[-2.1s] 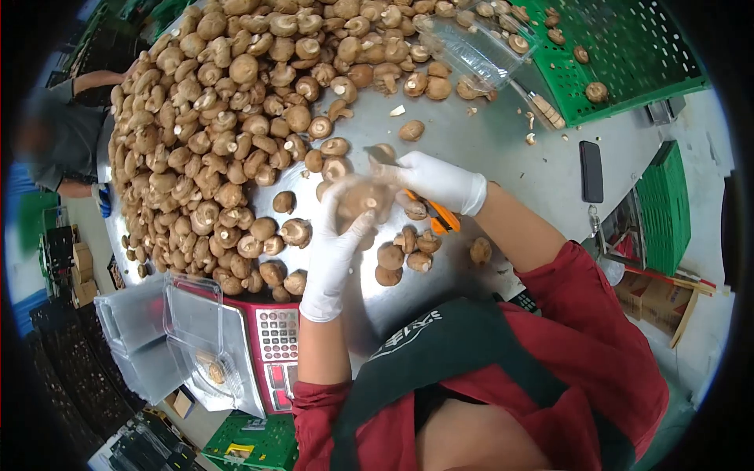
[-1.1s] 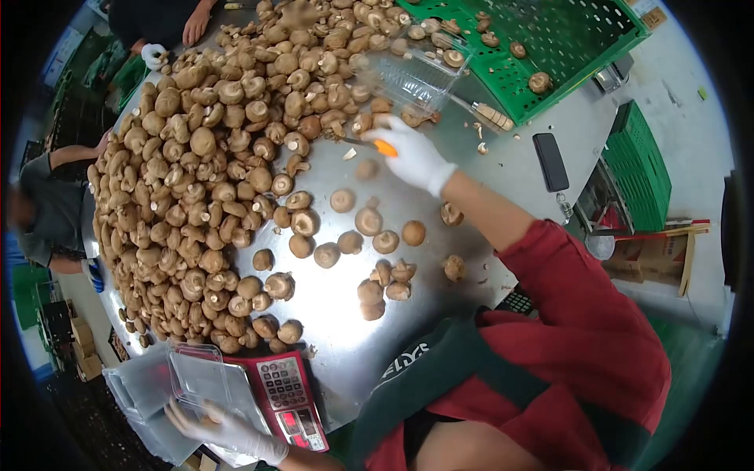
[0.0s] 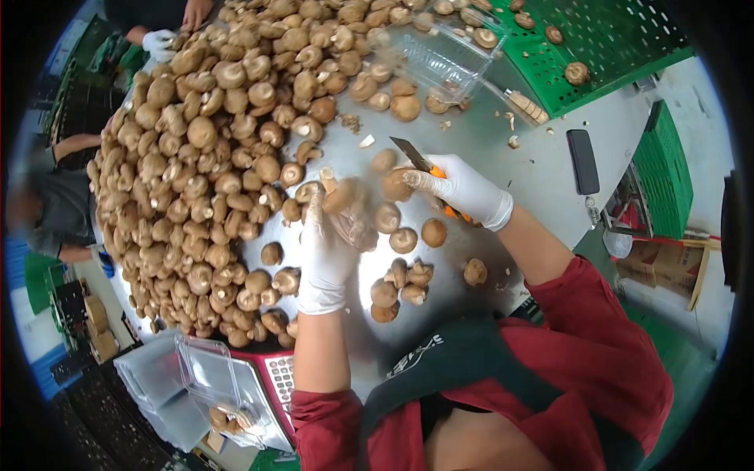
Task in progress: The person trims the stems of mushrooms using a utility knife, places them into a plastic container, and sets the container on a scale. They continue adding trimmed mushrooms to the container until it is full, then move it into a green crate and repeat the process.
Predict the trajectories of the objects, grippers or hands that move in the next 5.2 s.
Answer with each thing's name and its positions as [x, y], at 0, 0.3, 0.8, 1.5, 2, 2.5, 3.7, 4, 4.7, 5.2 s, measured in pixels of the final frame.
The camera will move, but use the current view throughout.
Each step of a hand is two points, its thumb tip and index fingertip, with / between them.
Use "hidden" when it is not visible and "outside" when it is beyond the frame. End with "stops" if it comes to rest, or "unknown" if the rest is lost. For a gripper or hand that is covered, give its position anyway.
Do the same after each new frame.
orange utility knife: [435, 174] [431, 214] [417, 263] [426, 172] [376, 96] [422, 159] [438, 171] [445, 232] [510, 171] [584, 223]
brown mushroom: [342, 197] [331, 236] [351, 268] [221, 361] hidden hidden hidden hidden hidden hidden
brown mushroom: [397, 184] [390, 225] [379, 269] [234, 355] hidden hidden hidden hidden hidden hidden
brown mushroom: hidden hidden hidden hidden hidden [373, 139] [350, 231] [359, 253] [365, 241] [350, 280]
brown mushroom: hidden hidden hidden hidden hidden hidden [394, 160] [400, 208] [381, 279] [359, 312]
left hand: [316, 189]/[349, 180] [310, 230]/[339, 218] [327, 271]/[345, 237] [244, 356]/[204, 343] [213, 417]/[200, 416] [194, 397]/[167, 389] [356, 238]/[349, 208] [390, 251]/[361, 207] [340, 255]/[367, 233] [343, 302]/[349, 261]
right hand: [403, 179]/[403, 185] [399, 232]/[387, 213] [394, 287]/[378, 251] [411, 182]/[400, 160] [367, 94]/[355, 84] [385, 129]/[379, 140] [403, 159]/[381, 159] [419, 177]/[387, 211] [484, 169]/[477, 169] [571, 230]/[571, 223]

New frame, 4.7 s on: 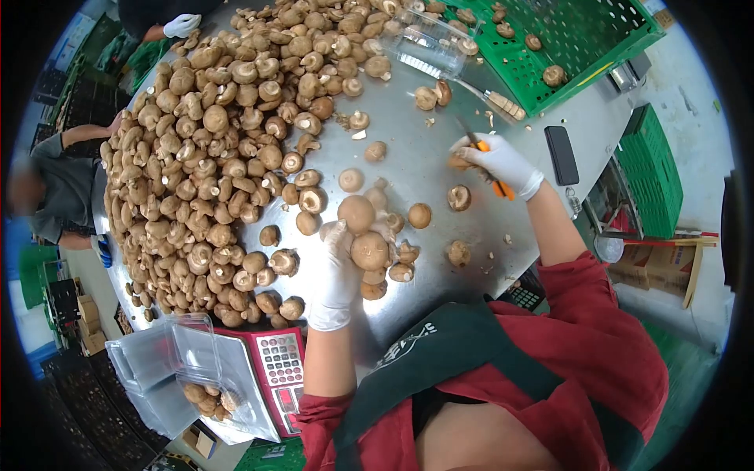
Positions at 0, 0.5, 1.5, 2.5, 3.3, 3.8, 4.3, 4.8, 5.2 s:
orange utility knife: [485, 155] [562, 206] [515, 181] [458, 202] [378, 231] [338, 277] [407, 198] [369, 232] [422, 176]
brown mushroom: [356, 214] [341, 247] [276, 351] hidden hidden hidden hidden hidden hidden
brown mushroom: [370, 250] [349, 278] [273, 338] hidden hidden hidden hidden hidden hidden
brown mushroom: hidden hidden hidden hidden [253, 235] [298, 281] [299, 277] [310, 260] hidden
left hand: [333, 225]/[357, 209] [334, 264]/[341, 233] [289, 353]/[268, 325] [174, 207]/[154, 172] [241, 246]/[239, 208] [301, 304]/[283, 259] [316, 288]/[284, 257] [323, 271]/[282, 250] [239, 153]/[239, 144]
right hand: [461, 154]/[456, 155] [549, 213]/[549, 207] [490, 172]/[480, 155] [448, 214]/[436, 208] [376, 235]/[348, 208] [337, 275]/[298, 243] [405, 204]/[387, 166] [349, 247]/[339, 230] [407, 181]/[403, 166]

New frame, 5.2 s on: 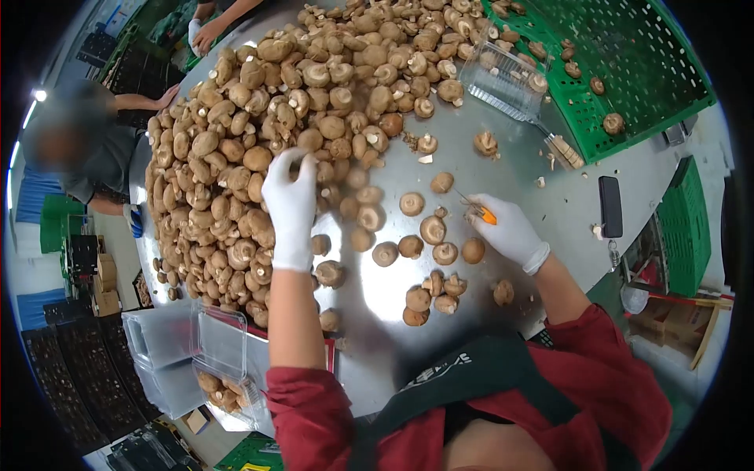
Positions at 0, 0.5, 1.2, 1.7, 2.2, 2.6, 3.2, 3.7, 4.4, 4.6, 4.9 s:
orange utility knife: [485, 214] [462, 165] [411, 102] [458, 170] [467, 185] [465, 203] [447, 257] [427, 293] [421, 279] [433, 278] [423, 285]
brown mushroom: hidden hidden [369, 85] [421, 146] [437, 190] [433, 225] [405, 266] [386, 318] hidden hidden hidden
handful of brown mushrooms: hidden hidden hidden [377, 188] [385, 222] [408, 235] [383, 275] [391, 319] [228, 395] stops
left hand: [304, 160]/[305, 149] [358, 172]/[357, 151] [357, 221]/[346, 204] [395, 192]/[382, 156] [376, 209]/[390, 182] [432, 246]/[413, 210] [421, 292]/[385, 248] [399, 329]/[378, 301] [246, 403]/[210, 399] [239, 405]/[197, 407] [198, 446]/[183, 433]
right hand: [471, 217]/[468, 201] [448, 169]/[443, 154] [370, 80]/[383, 93] [426, 134]/[418, 157] [454, 141]/[425, 152] [440, 198]/[419, 191] [417, 257]/[416, 256] [397, 292]/[402, 297] [396, 278]/[398, 280] [410, 277]/[411, 279] [399, 282]/[400, 286]

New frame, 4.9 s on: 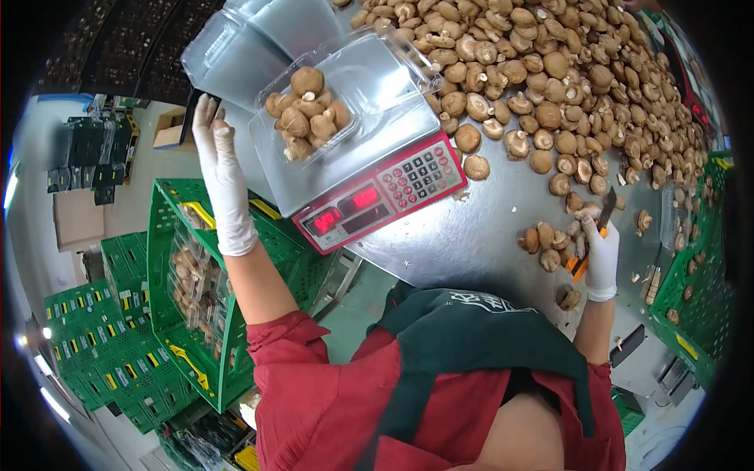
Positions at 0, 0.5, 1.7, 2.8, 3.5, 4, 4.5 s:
orange utility knife: [595, 235] [476, 204] [476, 134] [354, 295] [604, 257] [605, 330] [649, 209]
clear plastic clamshell container: [344, 94] [344, 94] [377, 109] [242, 273] hidden hidden hidden
left hand: [218, 121]/[206, 97] [236, 81]/[237, 71] [316, 162]/[320, 127] [197, 327]/[194, 303] [137, 272]/[120, 277] [226, 49]/[223, 51] [221, 30]/[217, 31]
right hand: [585, 215]/[578, 217] [447, 202]/[434, 198] [444, 116]/[441, 113] [315, 296]/[307, 245] [597, 235]/[587, 210] [608, 314]/[605, 299] [643, 200]/[649, 187]

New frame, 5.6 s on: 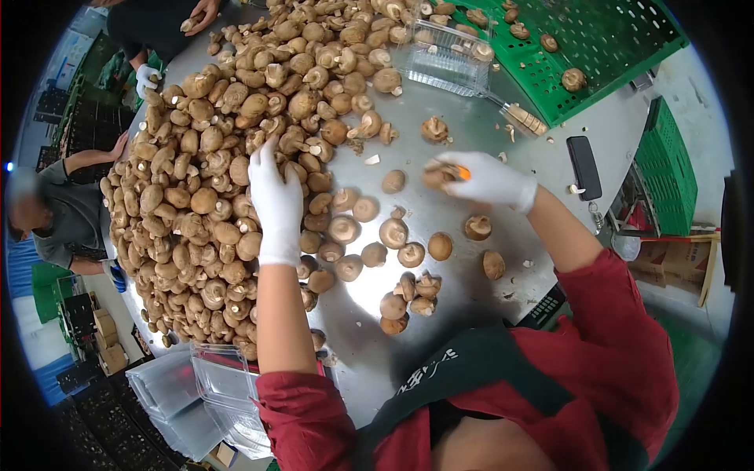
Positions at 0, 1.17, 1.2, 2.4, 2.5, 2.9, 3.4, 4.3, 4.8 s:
orange utility knife: [459, 173] [403, 150] [407, 151] [426, 209] [419, 222] [416, 270] [421, 286] [581, 260] [493, 260]
large brown mushroom: hidden hidden hidden [357, 235] [364, 246] [373, 283] [369, 296] hidden hidden
left hand: [288, 166]/[278, 139] [330, 245]/[300, 222] [328, 241]/[299, 217] [330, 245]/[356, 222] [339, 257]/[360, 234] [383, 295]/[358, 260] [369, 318]/[353, 272] [311, 257]/[302, 230] [314, 288]/[303, 242]
right hand: [444, 188]/[434, 174] [387, 158]/[371, 140] [393, 159]/[379, 144] [394, 223]/[384, 204] [387, 235]/[374, 215] [400, 292]/[388, 262] [414, 289]/[391, 278] [569, 269]/[571, 260] [474, 270]/[466, 252]

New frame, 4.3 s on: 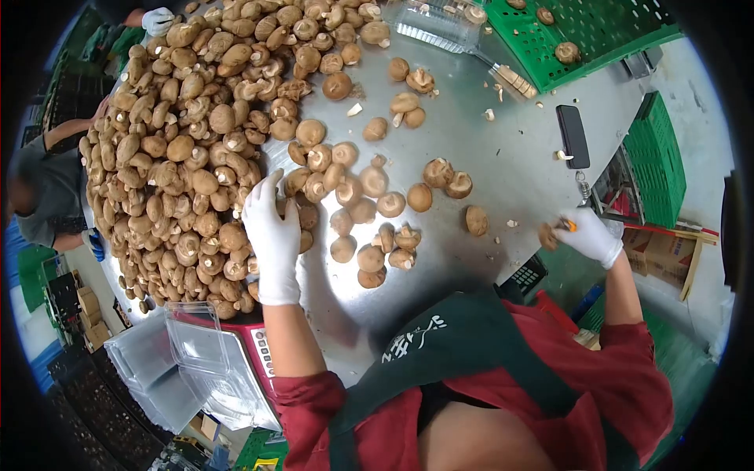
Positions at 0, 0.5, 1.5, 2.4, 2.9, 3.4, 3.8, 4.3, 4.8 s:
orange utility knife: [568, 225] [478, 209] [310, 196] [428, 184] [512, 129] stops
left hand: [287, 203]/[278, 174] [286, 225]/[278, 181] [387, 271]/[355, 240] [302, 244]/[281, 222] [339, 267]/[296, 242] [397, 280]/[341, 247] [400, 278]/[353, 241] [394, 275]/[333, 249] [374, 249]/[346, 222]
right hand: [555, 232]/[557, 223] [458, 219]/[450, 200] [290, 216]/[272, 199] [416, 191]/[394, 170] [489, 123]/[492, 95] [370, 129]/[359, 114] [380, 186]/[372, 177] [378, 188]/[377, 191] [396, 188]/[395, 199]

